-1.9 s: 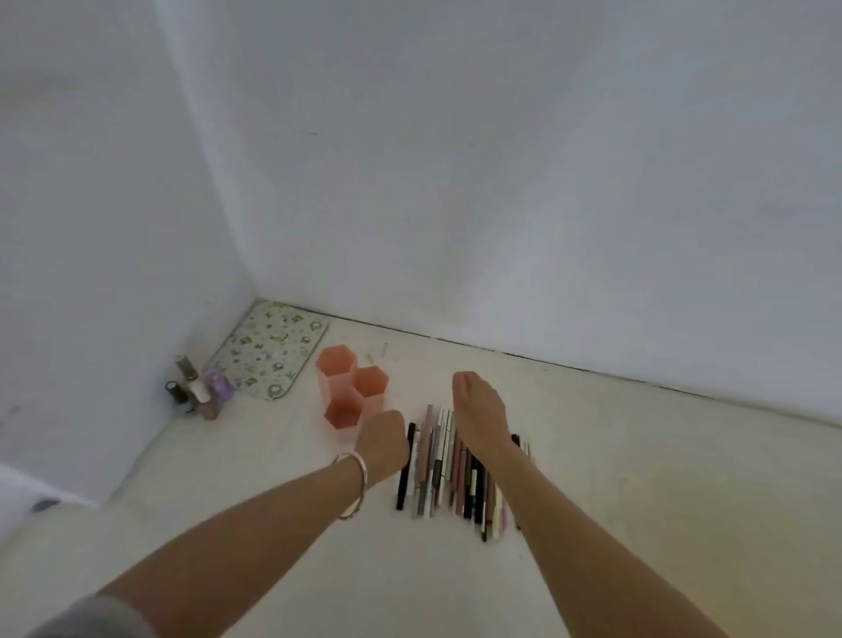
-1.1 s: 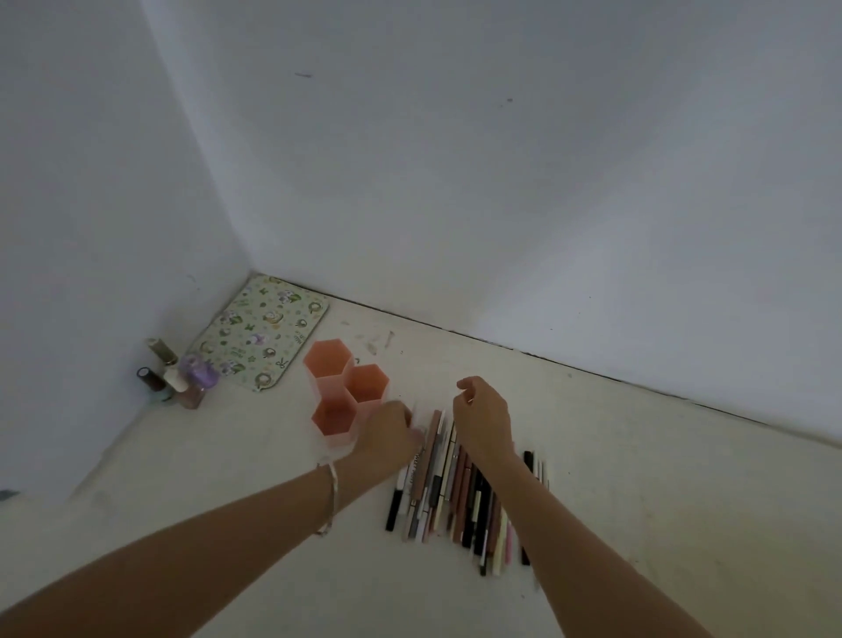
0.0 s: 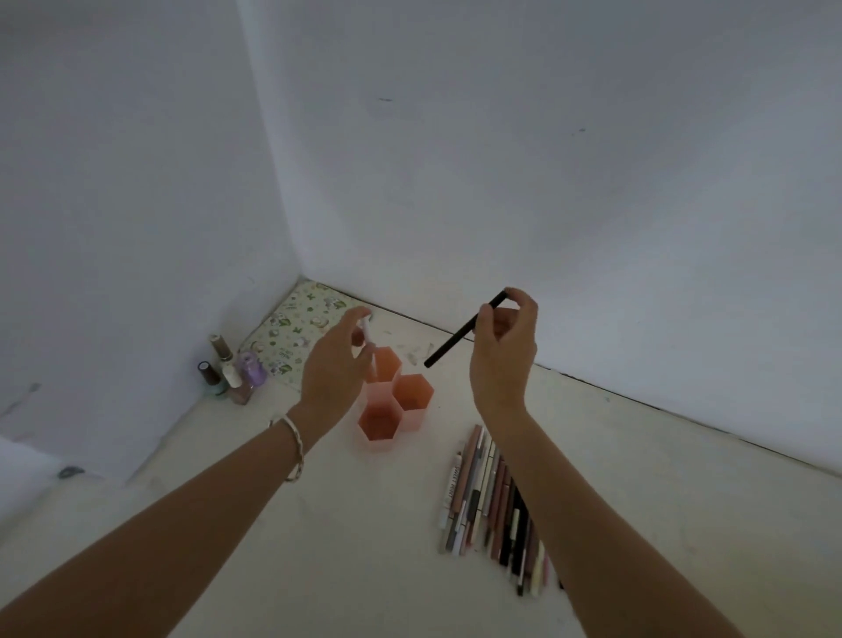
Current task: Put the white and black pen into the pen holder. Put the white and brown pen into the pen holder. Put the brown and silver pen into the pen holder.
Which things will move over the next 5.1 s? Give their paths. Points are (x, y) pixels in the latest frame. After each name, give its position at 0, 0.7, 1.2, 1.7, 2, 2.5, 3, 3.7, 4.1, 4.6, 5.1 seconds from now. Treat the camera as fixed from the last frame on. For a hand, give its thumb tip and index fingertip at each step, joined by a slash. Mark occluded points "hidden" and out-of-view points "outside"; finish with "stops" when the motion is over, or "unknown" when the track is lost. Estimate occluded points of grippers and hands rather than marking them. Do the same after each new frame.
black pen: (466, 329) (421, 353) (395, 367) stops
white pen with printed label: (450, 491) (450, 491) (451, 456) (452, 418) (453, 393) (390, 330) (363, 345) hidden hidden hidden hidden
rosy brown pen: (466, 471) (466, 471) (466, 471) (466, 471) (466, 471) (466, 467) (470, 321) hidden hidden hidden hidden
slim golden-brown pen: hidden hidden hidden hidden hidden hidden (451, 498) (451, 498) (449, 501) (448, 503) (445, 389)
left hand: (372, 343)/(373, 317) (390, 362)/(398, 357) (451, 448)/(447, 433) (452, 452)/(455, 435) (458, 376)/(459, 351) (377, 296)/(373, 267) (361, 330)/(362, 312) (375, 334)/(389, 328) (465, 447)/(454, 437) (460, 452)/(454, 456) (447, 324)/(445, 321)
right hand: (489, 308)/(502, 294) (426, 336)/(426, 321) (533, 372)/(533, 344) (532, 399)/(530, 372) (492, 423)/(488, 410) (478, 417)/(480, 414) (510, 288)/(519, 277) (428, 351)/(431, 323) (556, 375)/(555, 342) (553, 401)/(550, 370) (487, 414)/(498, 425)

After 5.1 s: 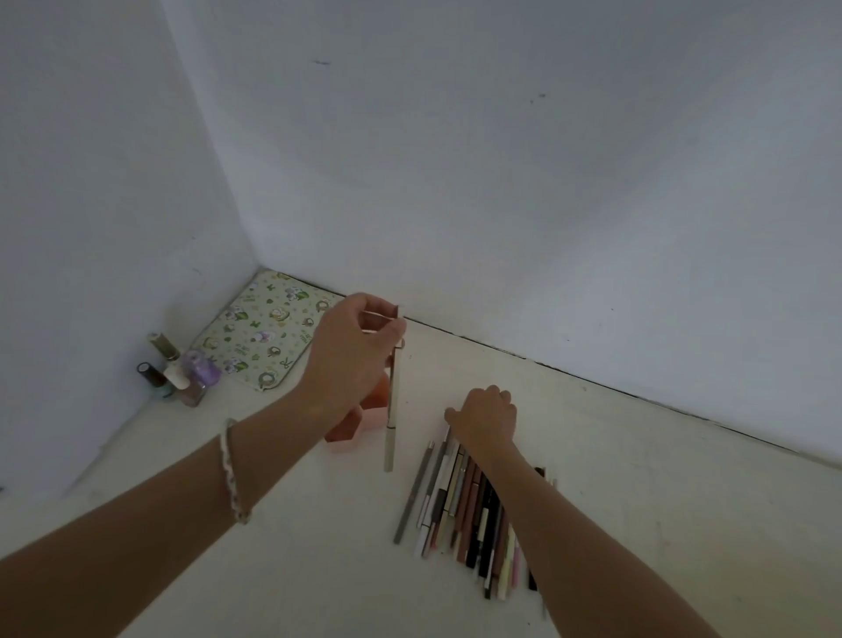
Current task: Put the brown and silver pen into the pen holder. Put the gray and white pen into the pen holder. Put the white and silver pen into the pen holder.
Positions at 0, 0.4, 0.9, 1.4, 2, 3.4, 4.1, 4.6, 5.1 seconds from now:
slim golden-brown pen: (393, 391) (328, 336) (306, 336) (334, 351) (334, 351) (334, 351) (334, 351) (334, 351) hidden
silver and gray pen: (437, 470) (442, 433) (423, 308) (345, 352) hidden hidden hidden hidden hidden
gray pen: (413, 493) (413, 493) (413, 493) (413, 493) (409, 505) (292, 305) hidden hidden hidden
white pen with dark gray cap: (445, 481) (445, 481) (445, 481) (445, 481) (445, 481) (430, 314) (351, 366) hidden hidden
white pen with thin band: (429, 513) (429, 513) (429, 513) (429, 513) (429, 513) (429, 513) (429, 513) (427, 510) (413, 362)
left hand: (400, 317)/(398, 314) (307, 275)/(294, 246) (291, 294)/(292, 279) (278, 343)/(300, 326) (428, 446)/(419, 434) (282, 278)/(271, 252) (336, 390)/(351, 382) (432, 461)/(433, 441) (414, 333)/(412, 303)
right hand: (457, 408)/(468, 420) (457, 380)/(466, 399) (474, 246)/(471, 253) (355, 332)/(349, 332) (502, 360)/(489, 350) (474, 274)/(471, 275) (376, 357)/(373, 339) (523, 386)/(512, 375) (463, 428)/(456, 418)

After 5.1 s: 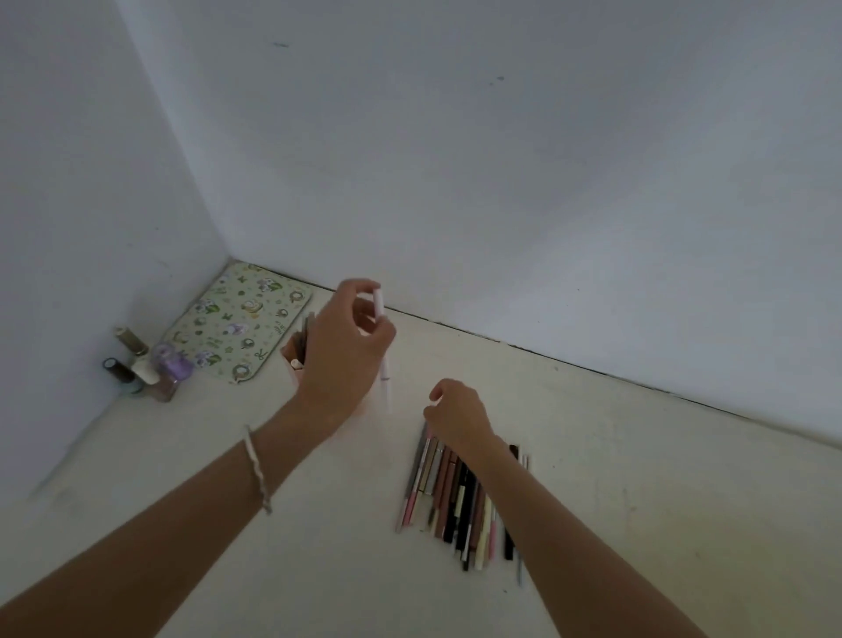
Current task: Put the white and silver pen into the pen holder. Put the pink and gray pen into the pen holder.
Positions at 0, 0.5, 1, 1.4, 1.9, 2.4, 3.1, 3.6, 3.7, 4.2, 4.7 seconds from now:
white pen with thin band: (383, 345) (302, 300) (297, 347) (293, 360) (293, 360) (293, 360) hidden hidden hidden hidden hidden
slim silver pen: (414, 467) (402, 461) (358, 305) (301, 350) hidden hidden hidden hidden hidden hidden hidden
pink-ended pen: (420, 479) (420, 479) (420, 479) (420, 479) (420, 479) (424, 468) (396, 379) (267, 281) (268, 295) (327, 346) (327, 346)
light gray pen: (434, 467) (434, 467) (434, 467) (434, 467) (434, 467) (434, 467) (435, 465) (422, 336) (399, 314) (303, 334) hidden
left hand: (385, 318)/(382, 288) (293, 267)/(276, 230) (287, 329)/(292, 317) (210, 303)/(230, 279) (420, 442)/(420, 431) (430, 441)/(428, 447) (398, 349)/(397, 337) (255, 259)/(211, 212) (256, 273)/(220, 228) (228, 311)/(239, 283) (383, 390)/(395, 381)
right hand: (438, 411)/(432, 401) (408, 420)/(408, 408) (400, 280)/(409, 257) (319, 338)/(312, 331) (500, 344)/(484, 327) (512, 375)/(494, 363) (446, 405)/(449, 400) (455, 286)/(448, 287) (442, 266)/(434, 267) (336, 297)/(329, 295) (414, 300)/(406, 300)

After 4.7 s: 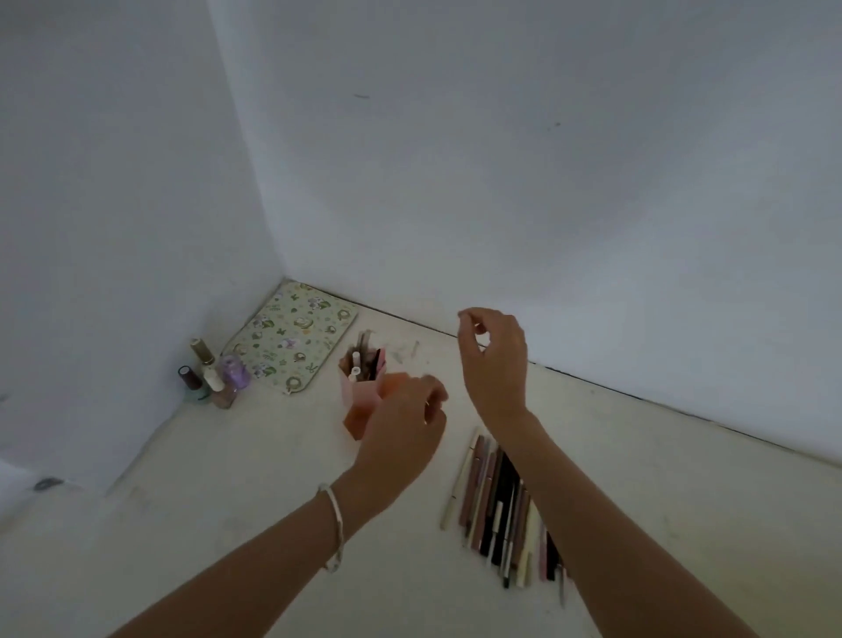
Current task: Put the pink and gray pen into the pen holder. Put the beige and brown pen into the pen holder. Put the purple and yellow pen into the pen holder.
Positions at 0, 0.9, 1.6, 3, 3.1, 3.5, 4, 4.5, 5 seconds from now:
slim beige pen: (459, 479) (476, 345) (345, 327) hidden hidden hidden hidden hidden hidden
brown pen: (472, 481) (472, 481) (443, 318) hidden hidden hidden hidden hidden hidden
thin purple pen: (483, 480) (483, 480) (483, 480) (452, 473) (456, 472) (491, 362) (344, 302) (333, 327) hidden
pale yellow pen: hidden hidden (469, 495) (469, 495) (469, 495) (469, 495) (494, 346) (392, 333) (367, 351)
left hand: (434, 404)/(445, 396) (472, 336)/(478, 332) (347, 320)/(322, 269) (450, 450)/(439, 437) (454, 455)/(442, 441) (464, 341)/(452, 278) (333, 290)/(306, 243) (338, 320)/(330, 280) (303, 341)/(309, 316)
right hand: (466, 321)/(458, 320) (477, 434)/(490, 441) (479, 290)/(479, 286) (574, 408)/(560, 387) (568, 407)/(555, 388) (452, 446)/(463, 430) (491, 337)/(516, 314) (410, 323)/(436, 297) (385, 345)/(392, 318)

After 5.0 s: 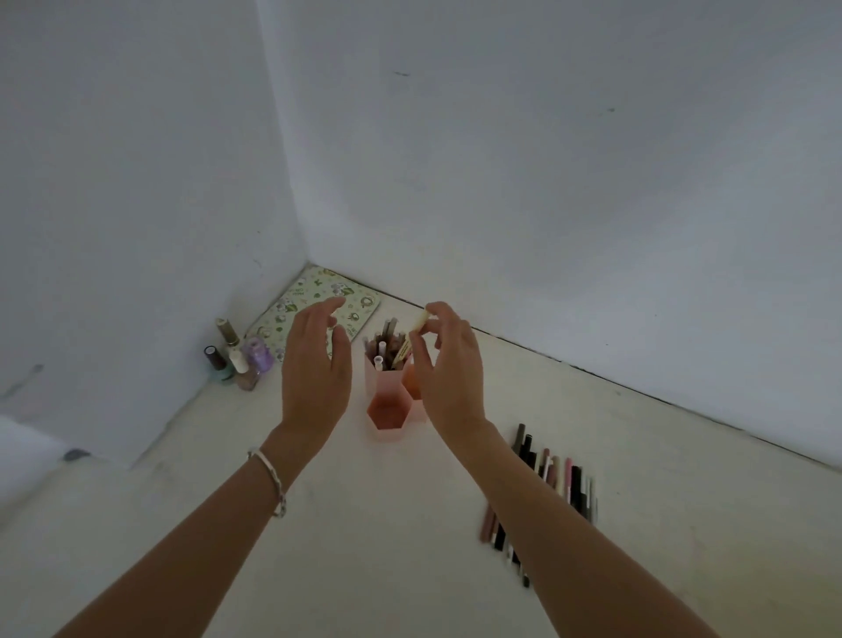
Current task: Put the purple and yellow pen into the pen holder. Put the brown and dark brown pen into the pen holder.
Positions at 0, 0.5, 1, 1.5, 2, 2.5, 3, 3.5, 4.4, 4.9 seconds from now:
reddish-brown pen: (491, 510) (491, 510) (491, 510) (491, 510) (502, 490) (492, 415) (370, 319) (377, 324) hidden hidden
dark brown pen: (519, 469) (519, 469) (519, 469) (519, 469) (519, 469) (514, 465) (522, 348) (497, 341) (427, 375) (418, 373)
left hand: (334, 326)/(340, 301) (371, 333)/(382, 303) (352, 351)/(369, 319) (487, 449)/(488, 440) (512, 472)/(500, 459) (489, 392)/(487, 352) (361, 304)/(347, 268) (374, 308)/(368, 277) (378, 331)/(380, 298) (486, 448)/(477, 431)
right hand: (416, 335)/(425, 307) (397, 335)/(395, 324) (396, 345)/(392, 328) (563, 326)/(551, 288) (592, 408)/(577, 391) (520, 427)/(531, 441) (548, 317)/(547, 319) (527, 308)/(525, 308) (435, 357)/(440, 341) (597, 389)/(598, 358)

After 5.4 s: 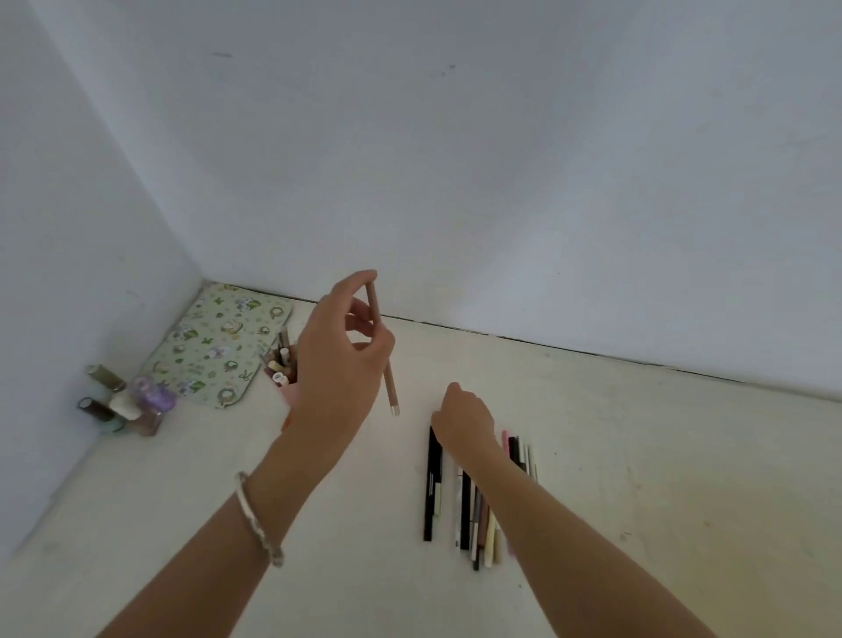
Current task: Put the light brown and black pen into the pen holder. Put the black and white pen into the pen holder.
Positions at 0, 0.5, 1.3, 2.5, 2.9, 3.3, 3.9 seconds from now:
light brown pencil with pale tip: (383, 346) (328, 327) (341, 360) (341, 360) (341, 360) (341, 360) hidden
black pen with cream cap: (438, 471) (430, 338) (355, 378) stops
black pen with white lettering: (430, 485) (430, 485) (430, 485) (415, 420) (407, 425) (320, 352) (334, 370)
thin white pen: (458, 502) (458, 502) (458, 502) (458, 502) (447, 482) (472, 312) (354, 360)
left hand: (380, 326)/(375, 274) (331, 326)/(330, 292) (376, 401)/(385, 385) (419, 412)/(417, 392) (411, 416)/(407, 393) (318, 343)/(286, 298) (280, 364)/(278, 328)
right hand: (450, 414)/(449, 410) (464, 290)/(461, 292) (415, 326)/(404, 314) (450, 453)/(462, 463) (447, 438)/(449, 451) (483, 288)/(467, 309) (363, 349)/(371, 326)

